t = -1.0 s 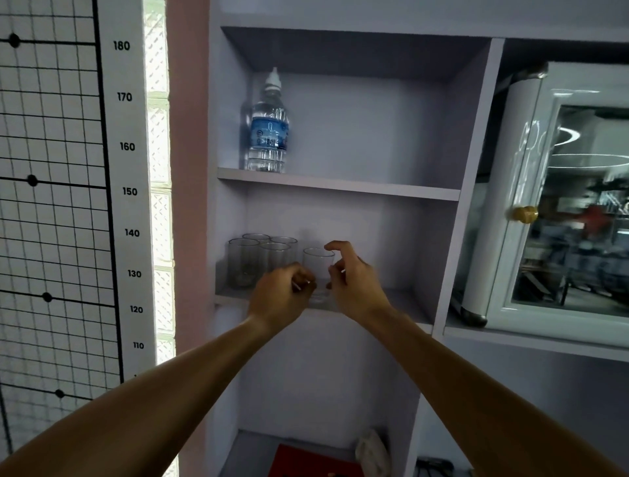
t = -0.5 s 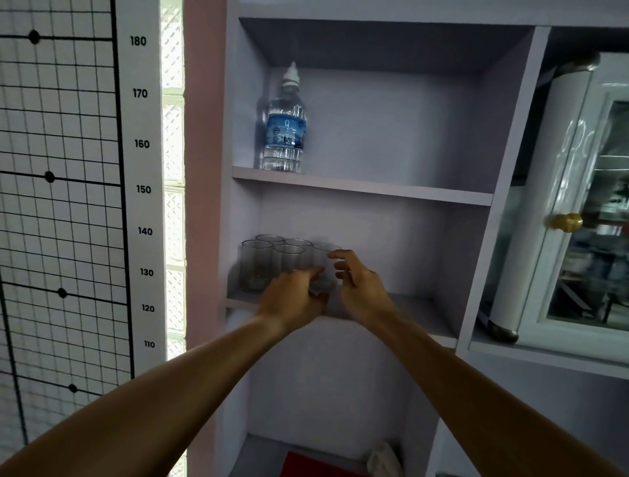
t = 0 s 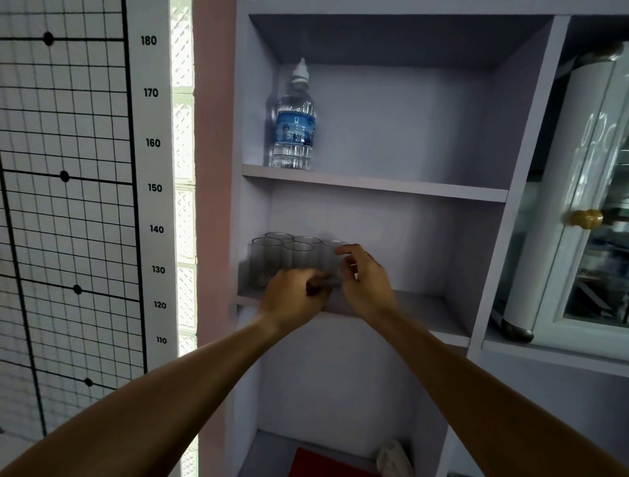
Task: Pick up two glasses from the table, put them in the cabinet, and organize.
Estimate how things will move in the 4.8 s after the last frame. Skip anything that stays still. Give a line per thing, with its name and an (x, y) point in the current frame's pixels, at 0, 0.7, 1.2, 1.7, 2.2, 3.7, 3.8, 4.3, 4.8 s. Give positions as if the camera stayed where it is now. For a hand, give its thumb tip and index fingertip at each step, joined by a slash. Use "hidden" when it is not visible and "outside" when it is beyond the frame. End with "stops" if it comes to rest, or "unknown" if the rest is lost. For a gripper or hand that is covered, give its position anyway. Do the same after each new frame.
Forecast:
clear drinking glass: (298, 265) (310, 270) (370, 279) (365, 268) hidden (366, 266) stops
clear drinking glass: (264, 263) (264, 263) (264, 263) (264, 263) (264, 263) (400, 280) (401, 281) (396, 273) (392, 271)
left hand: (328, 286)/(329, 284) (319, 283)/(306, 261) (371, 289)/(361, 276) (368, 287)/(360, 270) (327, 283)/(323, 280) (402, 292)/(389, 292) (400, 291)/(390, 289) (398, 289)/(388, 288) (341, 284)/(339, 269)
right hand: (346, 260)/(336, 251) (325, 266)/(329, 259) (383, 273)/(380, 258) (383, 272)/(378, 254) (353, 263)/(344, 254) (412, 275)/(412, 261) (411, 274)/(415, 259) (407, 275)/(408, 256) (372, 286)/(374, 249)

